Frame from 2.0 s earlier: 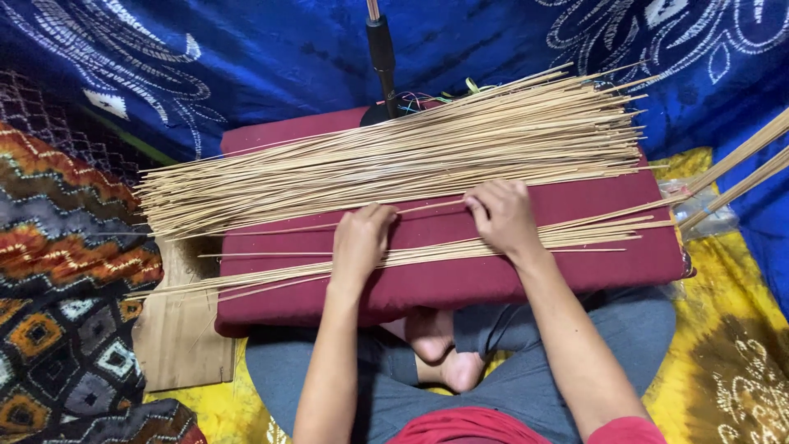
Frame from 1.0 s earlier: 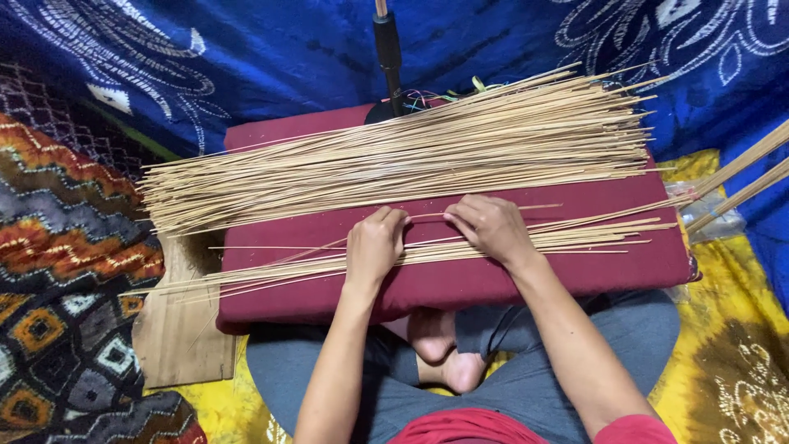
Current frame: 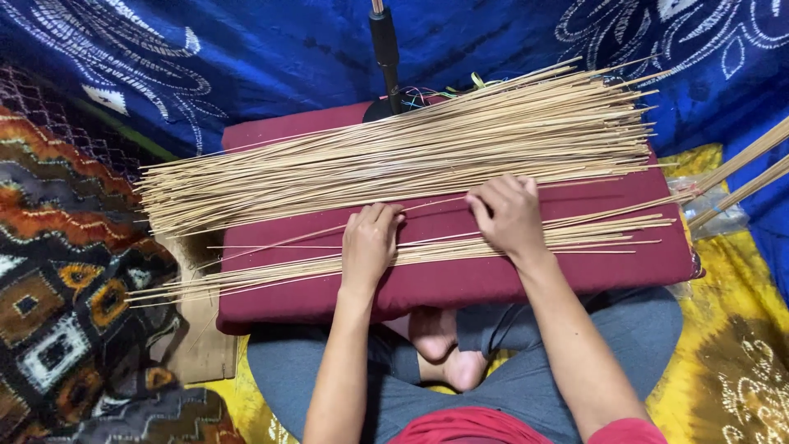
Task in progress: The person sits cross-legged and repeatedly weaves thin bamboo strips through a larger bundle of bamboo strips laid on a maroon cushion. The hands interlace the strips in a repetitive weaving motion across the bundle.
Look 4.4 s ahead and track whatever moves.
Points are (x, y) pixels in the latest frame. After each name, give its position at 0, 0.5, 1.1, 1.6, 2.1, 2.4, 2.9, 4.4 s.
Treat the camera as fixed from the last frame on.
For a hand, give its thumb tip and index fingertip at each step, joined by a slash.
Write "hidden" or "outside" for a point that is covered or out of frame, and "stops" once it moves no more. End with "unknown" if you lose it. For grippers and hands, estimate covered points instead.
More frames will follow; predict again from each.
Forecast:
single thin bamboo strip: (376, 218) (413, 217) (429, 216) (444, 218) (455, 211) (477, 217) (507, 218) (536, 221)
right hand: (468, 201)/(469, 198) (451, 217)/(450, 218) (450, 222)/(449, 221) (449, 224)/(446, 222) (451, 217)/(448, 214) (451, 220)/(450, 219) stops

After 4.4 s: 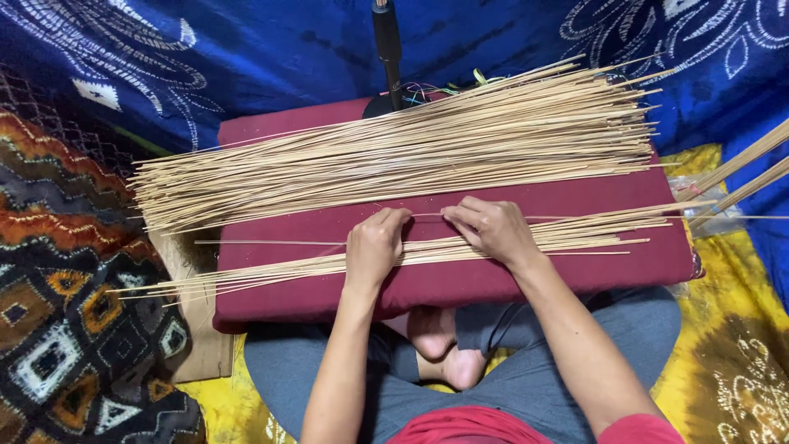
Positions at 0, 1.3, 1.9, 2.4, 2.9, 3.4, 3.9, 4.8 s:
single thin bamboo strip: (536, 217) (567, 216) (602, 196) (602, 186) (586, 202) (566, 202) (542, 206) (525, 211)
left hand: (395, 222)/(410, 218) (385, 220)/(403, 205) (381, 217)/(395, 211) (398, 223)/(410, 222) (411, 225)/(417, 224) (392, 219)/(401, 217) (397, 217)/(401, 217) (409, 218)/(406, 221)
right hand: (450, 218)/(445, 217) (460, 203)/(456, 199) (451, 212)/(449, 211) (447, 216)/(446, 217) (445, 220)/(446, 222) (448, 215)/(451, 215) stops

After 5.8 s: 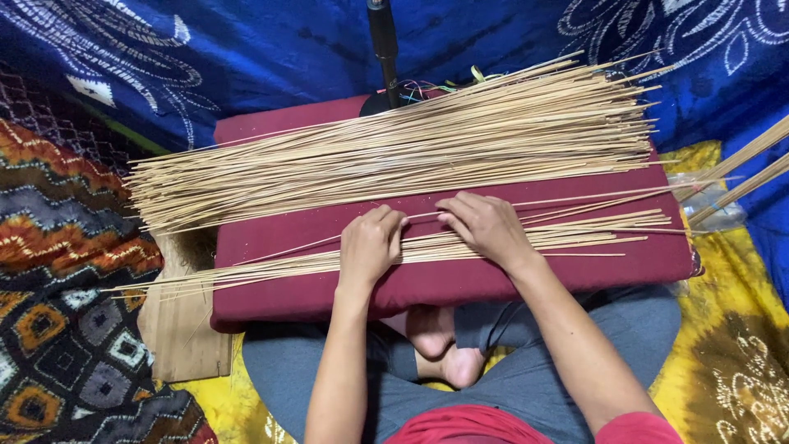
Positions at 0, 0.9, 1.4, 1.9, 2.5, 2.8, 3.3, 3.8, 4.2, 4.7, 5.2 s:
single thin bamboo strip: (481, 208) (494, 207) (463, 212) (458, 213) (443, 217) (443, 213) (433, 217) (424, 214) (399, 211) (373, 223) (363, 231)
left hand: (405, 221)/(405, 226) (408, 220)/(408, 226) (410, 222)/(410, 224) (414, 226)/(415, 226) (418, 226)/(420, 219) (405, 220)/(410, 222) (411, 222)/(417, 221) (408, 219)/(411, 219) (398, 215)/(402, 217) (409, 221)/(414, 220) (412, 222)/(419, 219)

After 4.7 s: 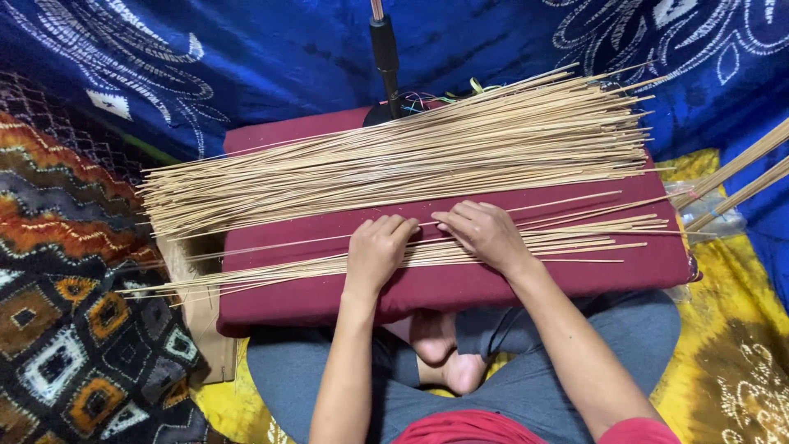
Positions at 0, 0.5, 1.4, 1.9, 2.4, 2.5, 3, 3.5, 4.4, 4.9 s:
single thin bamboo strip: (376, 231) (366, 238) (325, 241) (312, 246) (295, 240) (293, 239) (272, 246) (261, 253) (255, 259) (284, 243)
left hand: (411, 228)/(416, 227) (414, 230)/(421, 226) (400, 225)/(408, 223) (411, 230)/(419, 228) (395, 229)/(410, 227) (398, 228)/(411, 226) (402, 227)/(413, 226) (402, 225)/(414, 224) (404, 231)/(413, 235) (403, 223)/(410, 215)
right hand: (442, 225)/(440, 222) (442, 225)/(439, 224) (445, 218)/(443, 216) (444, 225)/(441, 229) (453, 220)/(450, 222) (452, 219)/(450, 221) (453, 218)/(450, 220) (446, 218)/(443, 215) (448, 223)/(449, 226) (464, 214)/(457, 210)

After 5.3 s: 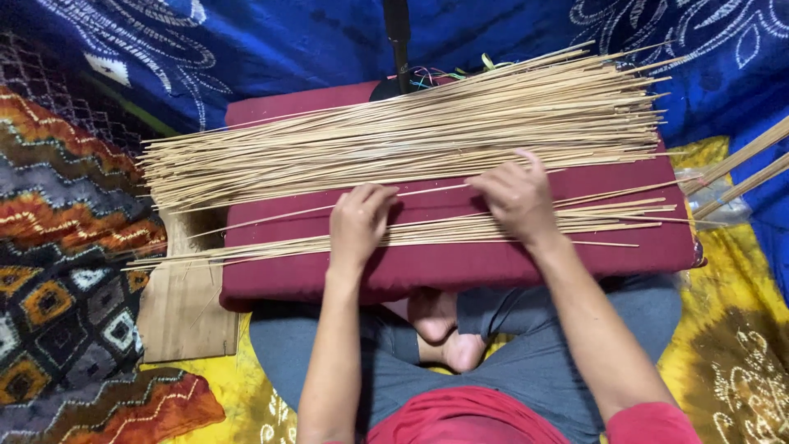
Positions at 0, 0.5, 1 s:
single thin bamboo strip: (357, 202) (410, 265) (410, 265)
left hand: (391, 199)/(398, 194) (375, 253)/(368, 226) (371, 231)/(369, 224)
right hand: (483, 187)/(471, 185) (556, 229)/(551, 208) (521, 221)/(525, 209)

